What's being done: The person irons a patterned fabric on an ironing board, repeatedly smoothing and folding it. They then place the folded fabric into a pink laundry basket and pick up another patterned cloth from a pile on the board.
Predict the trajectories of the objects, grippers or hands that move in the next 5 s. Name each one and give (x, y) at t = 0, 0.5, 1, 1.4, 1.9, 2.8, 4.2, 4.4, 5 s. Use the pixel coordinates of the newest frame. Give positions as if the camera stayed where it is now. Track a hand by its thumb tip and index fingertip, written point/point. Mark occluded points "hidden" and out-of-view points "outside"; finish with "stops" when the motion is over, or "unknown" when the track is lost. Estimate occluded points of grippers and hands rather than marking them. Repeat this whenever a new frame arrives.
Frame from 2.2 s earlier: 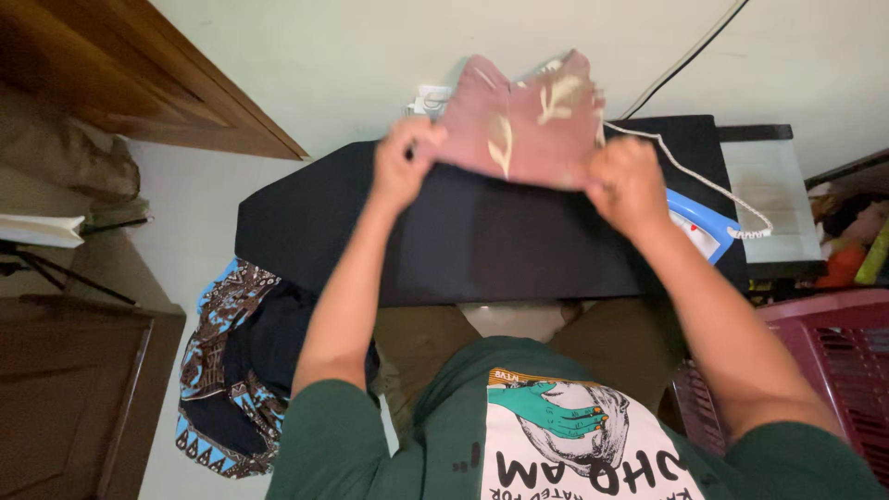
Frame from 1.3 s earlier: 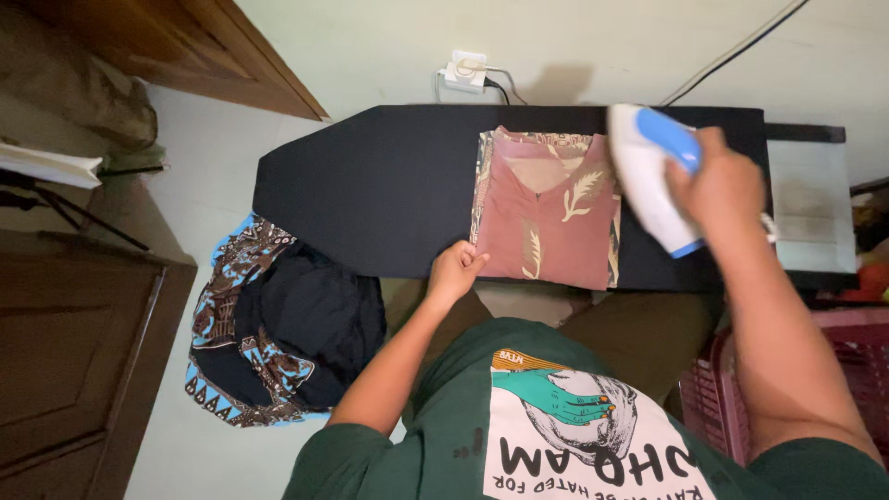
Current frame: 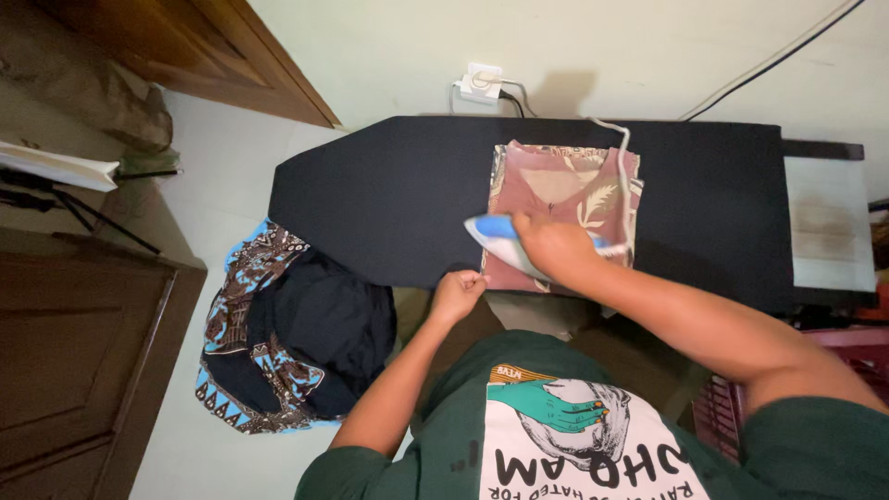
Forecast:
blue and white iron: (525, 246) (567, 261) (619, 195) (620, 200) (586, 180) (646, 261) (802, 187) (774, 198) (795, 184)
left hand: (488, 279)/(484, 290) (487, 276)/(479, 284) (528, 153)/(532, 144) (513, 158)/(507, 156) (503, 127)/(499, 118) (552, 195)/(548, 164) (510, 239)/(486, 219) (508, 246)/(496, 262) (510, 241)/(505, 254)
right hand: (528, 236)/(526, 224) (571, 255)/(564, 240) (622, 187)/(631, 167) (623, 185)/(633, 169) (577, 178)/(594, 167) (641, 248)/(659, 236) (767, 209)/(801, 199) (741, 220)/(774, 211) (710, 255)/(713, 251)

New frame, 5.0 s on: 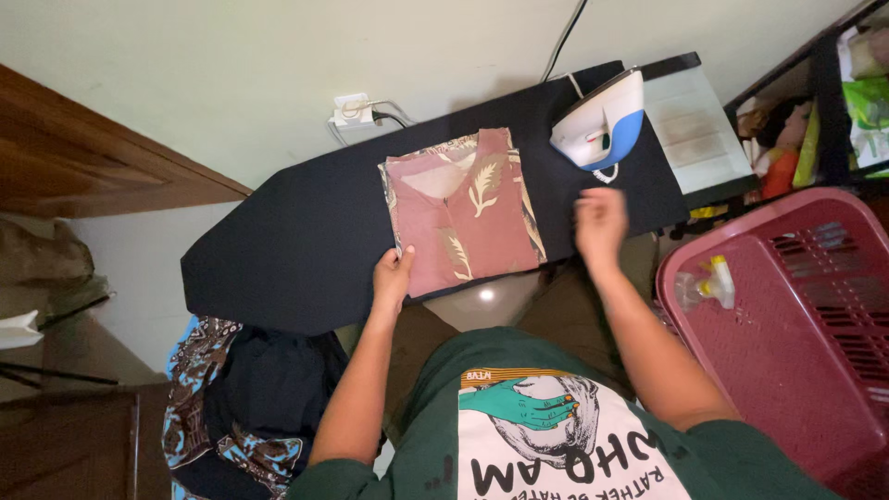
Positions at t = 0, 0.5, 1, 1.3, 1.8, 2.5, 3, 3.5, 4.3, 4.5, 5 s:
pink leaf-patterned shirt: (460, 212) (462, 213) (733, 330) (870, 340) (761, 318) (766, 314) (757, 303) stops
clear spray bottle with yellow and white nozzle: (708, 286) (708, 286) (708, 286) (708, 286) (708, 286) (708, 286) (748, 304) (875, 378) (856, 403) (856, 403) hidden
left hand: (411, 247)/(413, 260) (416, 249)/(420, 241) (682, 315)/(701, 282) (850, 282)/(829, 271) (767, 294)/(763, 280) (747, 274)/(751, 276) (756, 289)/(767, 292) (773, 293)/(823, 260) (626, 264)/(633, 233) (513, 269)/(511, 243) (221, 372)/(211, 365)
right hand: (586, 197)/(588, 192) (513, 222)/(511, 209) (844, 387)/(849, 334) outside (781, 365)/(785, 364) (775, 358)/(777, 358) (779, 359)/(845, 358) (862, 356)/outside (800, 358)/(822, 353) (630, 292)/(631, 275) (342, 339)/(331, 336)

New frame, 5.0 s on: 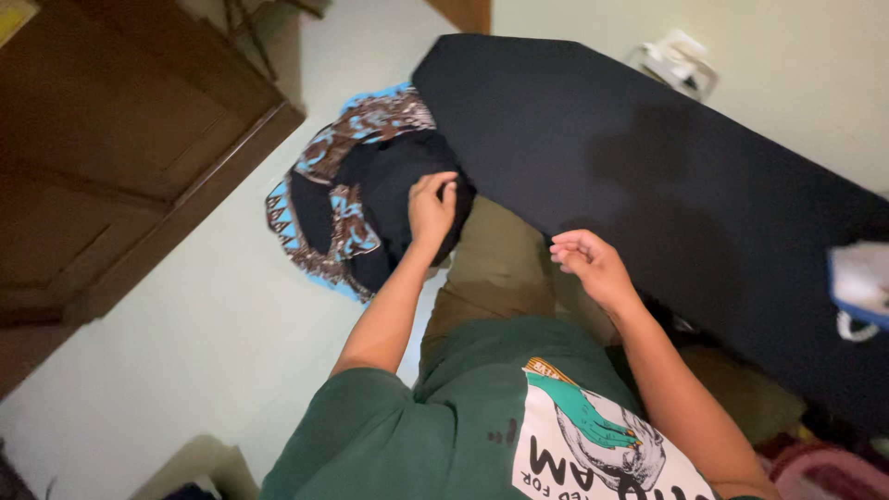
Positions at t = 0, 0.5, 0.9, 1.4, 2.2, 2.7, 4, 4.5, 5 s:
blue, brown and black batik garment: (333, 187) (346, 191) (357, 172) (463, 208) (620, 234) (631, 222) (666, 209) (596, 199) (587, 188)
left hand: (451, 185)/(451, 174) (383, 169)/(355, 158) (346, 164)/(339, 166) (564, 275)/(566, 263) (517, 156)/(523, 138) (617, 171)/(590, 127) (600, 195)/(605, 197) (529, 147)/(544, 157) (524, 126)/(549, 118)
right hand: (564, 254)/(555, 243) (525, 239)/(518, 232) (529, 233)/(520, 228) (559, 173)/(525, 187) (833, 301)/(815, 283) (717, 300)/(730, 289) (803, 264)/(792, 232) (601, 281)/(592, 265) (659, 273)/(645, 270)

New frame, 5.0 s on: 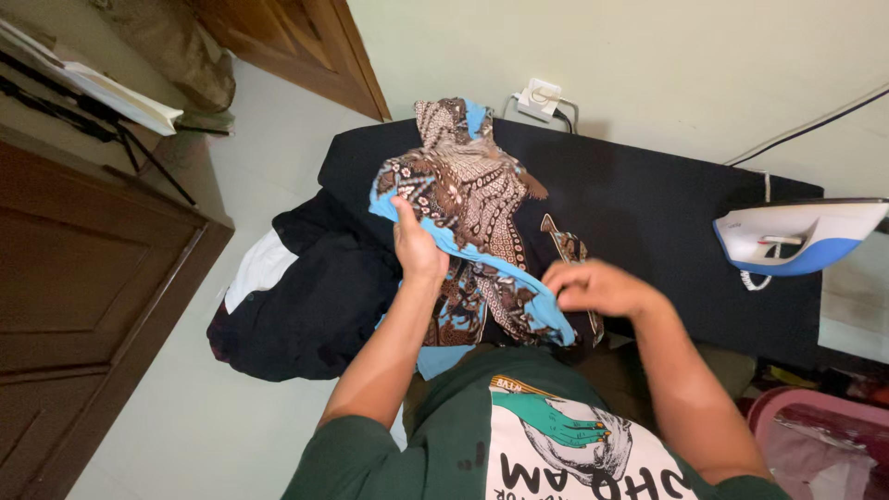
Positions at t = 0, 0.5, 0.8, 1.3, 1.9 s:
blue, brown and black batik garment: (475, 236) (448, 240) (449, 241) (454, 245) (484, 203)
left hand: (394, 202)/(417, 186) (353, 205)/(379, 183) (283, 171)/(319, 146) (323, 170)/(356, 155) (336, 130)/(347, 120)
right hand: (561, 298)/(549, 298) (488, 208)/(482, 206) (712, 232)/(699, 185) (546, 228)/(536, 216) (687, 180)/(713, 151)

